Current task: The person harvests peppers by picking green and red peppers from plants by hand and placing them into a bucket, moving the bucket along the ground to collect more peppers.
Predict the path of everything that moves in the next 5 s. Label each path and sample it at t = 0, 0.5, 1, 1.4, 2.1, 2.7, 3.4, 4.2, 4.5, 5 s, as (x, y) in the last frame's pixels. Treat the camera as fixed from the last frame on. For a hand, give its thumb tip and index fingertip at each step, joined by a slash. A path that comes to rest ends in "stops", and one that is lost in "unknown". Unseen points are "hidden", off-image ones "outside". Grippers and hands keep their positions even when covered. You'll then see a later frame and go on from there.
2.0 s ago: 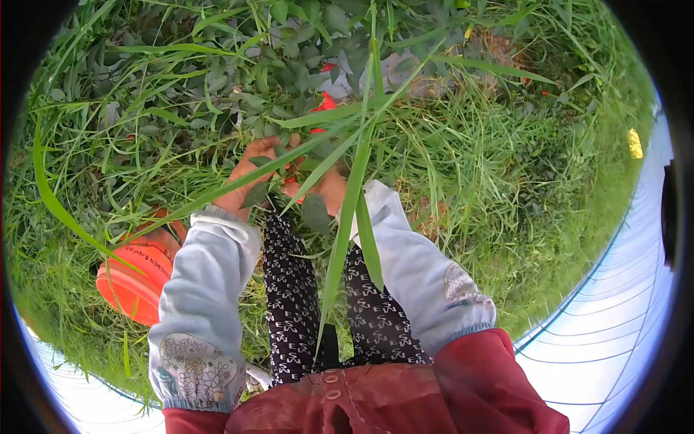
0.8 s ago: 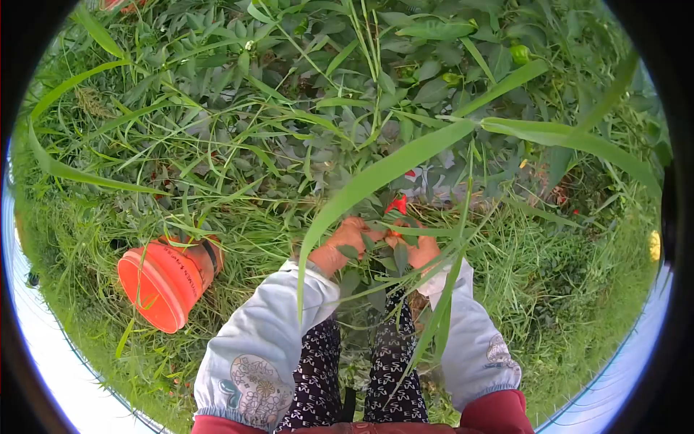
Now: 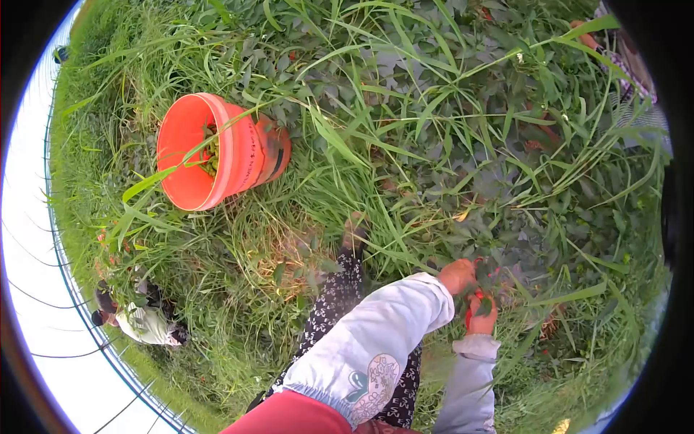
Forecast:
handful of red and green peppers: (476, 304) (295, 214) hidden hidden hidden hidden hidden hidden hidden hidden
leafy pepper branch: (484, 271) (474, 274) (463, 276) (460, 276) (475, 272) (477, 268) (462, 276) hidden hidden hidden
handful of red peppers with a green one: hidden hidden hidden hidden hidden (465, 288) (464, 367) outside hidden hidden
left hand: (468, 286)/(468, 280) (448, 272)/(456, 264) (446, 279)/(456, 271) (461, 278)/(465, 272) (468, 270)/(471, 264) (482, 272)/(470, 263) (458, 280)/(444, 273) unknown
right hand: (470, 297)/(474, 291) (280, 215)/(286, 194) (269, 229)/(270, 217) (481, 298)/(474, 294) (490, 263)/(485, 262) (462, 281)/(467, 275) (456, 372)/(452, 367) outside/(576, 418) unknown

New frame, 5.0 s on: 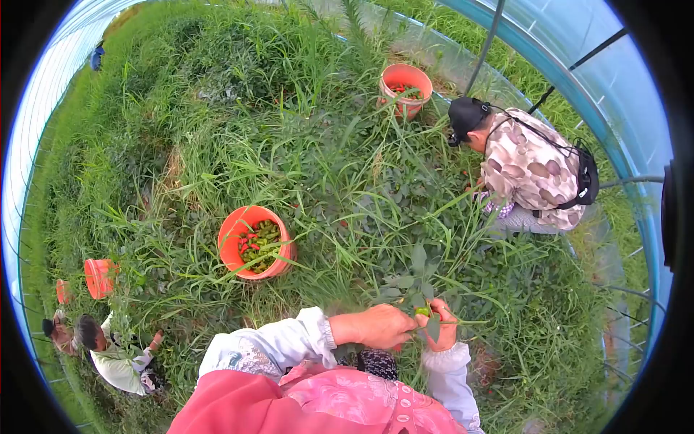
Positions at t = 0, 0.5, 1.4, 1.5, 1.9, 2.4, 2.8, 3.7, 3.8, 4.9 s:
leafy pepper branch: (420, 309) (426, 318) (412, 323) (410, 318) (379, 259) (403, 245) (417, 250) (331, 277) hidden hidden
handful of red peppers with a green one: (432, 317) hidden hidden hidden (440, 318) (423, 299) (430, 279) (448, 289) (432, 286) (288, 225)
left hand: (407, 338)/(403, 333) (416, 333)/(428, 307) (398, 341)/(425, 328) (392, 338)/(414, 326) (389, 229)/(381, 245) (410, 217)/(403, 234) (416, 225)/(415, 243) (338, 285)/(333, 280) (333, 306)/(331, 294) (299, 313)/(292, 316)
right hand: (415, 317)/(426, 302) (417, 326)/(422, 316) (402, 341)/(403, 333) (402, 329)/(405, 322) (443, 306)/(437, 302) (404, 299)/(413, 277) (417, 276)/(417, 271) (458, 278)/(448, 273) (439, 275)/(428, 270) (279, 221)/(284, 223)

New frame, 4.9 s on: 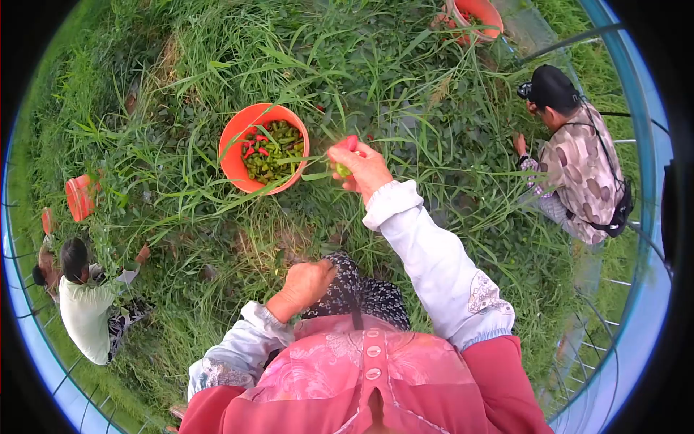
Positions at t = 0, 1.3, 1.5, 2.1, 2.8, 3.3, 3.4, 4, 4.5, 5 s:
left hand: (335, 271)/(325, 272) (402, 288)/(405, 285) (420, 311)/(422, 308) (443, 296)/(446, 293) (429, 280)/(438, 275) (430, 279)/(435, 275) (430, 279)/(434, 273) (449, 327)/(454, 321) (446, 329)/(449, 325) (445, 316)/(448, 314)
right hand: (333, 151)/(335, 151) (432, 312)/(430, 308) (433, 318)/(431, 315) (459, 347)/(459, 347) (453, 330)/(454, 328) (445, 333)/(446, 331) (442, 331)/(446, 329) (440, 330)/(443, 328) (440, 329)/(448, 324) (450, 331)/(454, 328)

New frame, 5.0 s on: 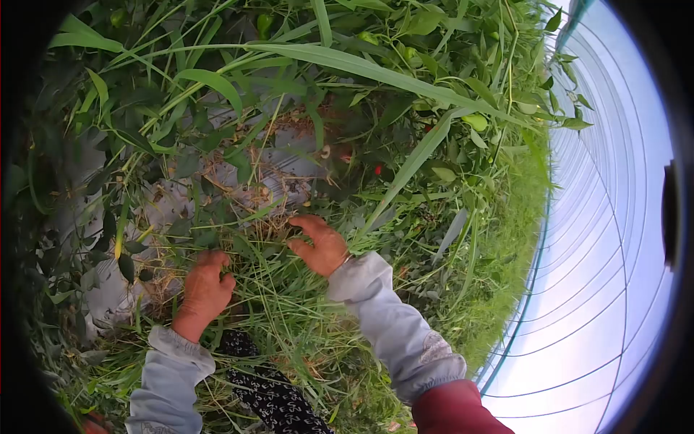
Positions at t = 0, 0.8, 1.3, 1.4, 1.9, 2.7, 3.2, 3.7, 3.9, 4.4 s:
handful of green peppers: hidden hidden hidden hidden hidden hidden (354, 207) (306, 354) (323, 353) (376, 329)
left hand: (228, 275)/(223, 259) (204, 257)/(204, 250) (203, 258)/(205, 247) (203, 258)/(205, 246) (204, 250)/(207, 242) (206, 255)/(206, 251) (205, 48)/(238, 25) (260, 39)/(253, 38) (269, 26)/(255, 33) (382, 91)/(318, 86)
right hand: (295, 238)/(296, 214) (357, 110)/(355, 106) (356, 125)/(348, 124) (364, 119)/(357, 118) (384, 97)/(379, 97) (371, 118)/(369, 119) (366, 186)/(352, 185) (309, 333)/(299, 326) (320, 333)/(312, 325) (379, 290)/(366, 265)

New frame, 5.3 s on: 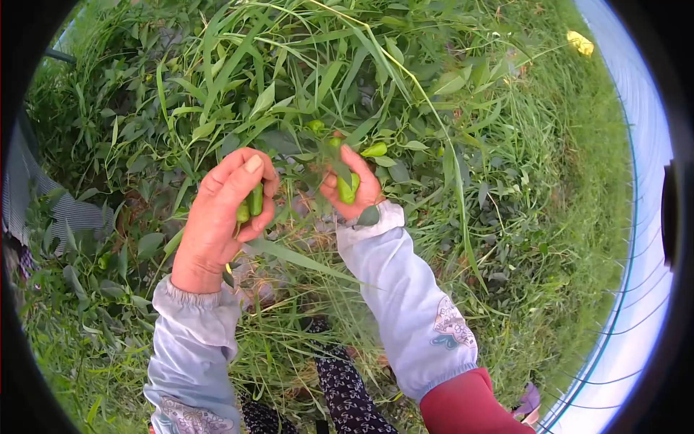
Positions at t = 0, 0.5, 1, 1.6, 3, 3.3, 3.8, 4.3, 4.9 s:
handful of green peppers: (347, 188) (373, 228) (364, 239) (352, 241) (369, 302) (357, 327) (277, 415) (300, 428) (455, 303)
small bunch of green peppers: (250, 203) hidden hidden (229, 252) hidden (273, 249) (275, 341) (284, 417) (452, 290)
left hand: (260, 169)/(275, 171) (330, 193)/(334, 177) (332, 255)/(333, 249) (229, 233)/(222, 203) (318, 185)/(327, 156) (303, 243)/(303, 217) (266, 416)/(258, 394) (288, 424)/(272, 389) (454, 265)/(451, 261)
right hand: (347, 149)/(334, 141) (363, 195)/(355, 197) (351, 210)/(342, 202) (338, 212)/(337, 217) (368, 271)/(361, 264) (360, 298)/(342, 278) (276, 375)/(249, 369) (294, 393)/(274, 387) (457, 275)/(439, 275)

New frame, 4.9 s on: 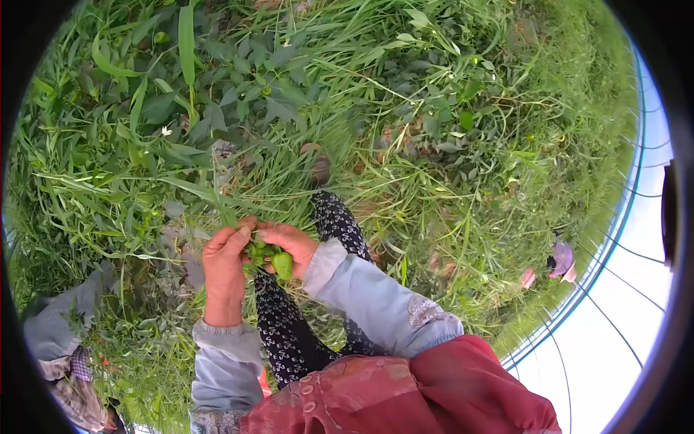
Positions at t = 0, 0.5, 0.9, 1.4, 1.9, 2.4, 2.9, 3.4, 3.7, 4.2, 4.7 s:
handful of green peppers: (273, 259) (308, 210) (327, 176) (308, 176) (277, 221) (282, 211) (266, 194) (246, 118) (170, 162) (187, 181) (187, 178)
left hand: (241, 229)/(244, 222) (295, 160)/(286, 164) (302, 121)/(301, 113) (293, 143)/(291, 139) (271, 181)/(265, 170) (297, 137)/(294, 117) (172, 140)/(164, 127) (202, 178)/(189, 159) (227, 201)/(223, 187) (159, 95)/(163, 76) (147, 121)/(152, 107)
right hand: (260, 232)/(249, 233) (309, 189)/(288, 181) (332, 171)/(319, 158) (318, 162)/(303, 154) (268, 189)/(260, 181) (273, 183)/(263, 176) (261, 182)/(250, 175) (221, 87)/(213, 83) (141, 145)/(141, 140) (158, 169)/(163, 155) (159, 166)/(165, 159)

